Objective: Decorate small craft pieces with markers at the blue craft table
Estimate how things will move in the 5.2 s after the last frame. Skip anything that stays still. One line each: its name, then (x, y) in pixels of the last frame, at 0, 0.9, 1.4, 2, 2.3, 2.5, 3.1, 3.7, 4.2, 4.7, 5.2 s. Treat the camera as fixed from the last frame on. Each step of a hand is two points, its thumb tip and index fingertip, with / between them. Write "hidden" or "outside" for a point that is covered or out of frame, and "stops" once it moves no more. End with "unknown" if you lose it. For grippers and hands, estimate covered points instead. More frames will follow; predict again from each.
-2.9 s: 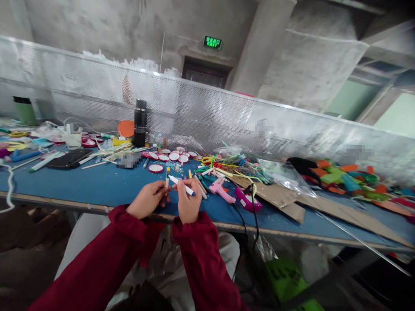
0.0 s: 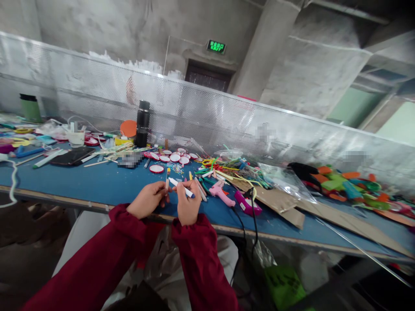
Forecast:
right hand: (181, 184)/(179, 188) (183, 183)/(181, 188) (184, 184)/(181, 189) (184, 184)/(182, 189) (182, 183)/(180, 183) (181, 182)/(178, 180) (173, 184)/(170, 184) (175, 184)/(172, 186) (174, 183)/(172, 186) (184, 182)/(180, 178) (185, 186)/(180, 188)

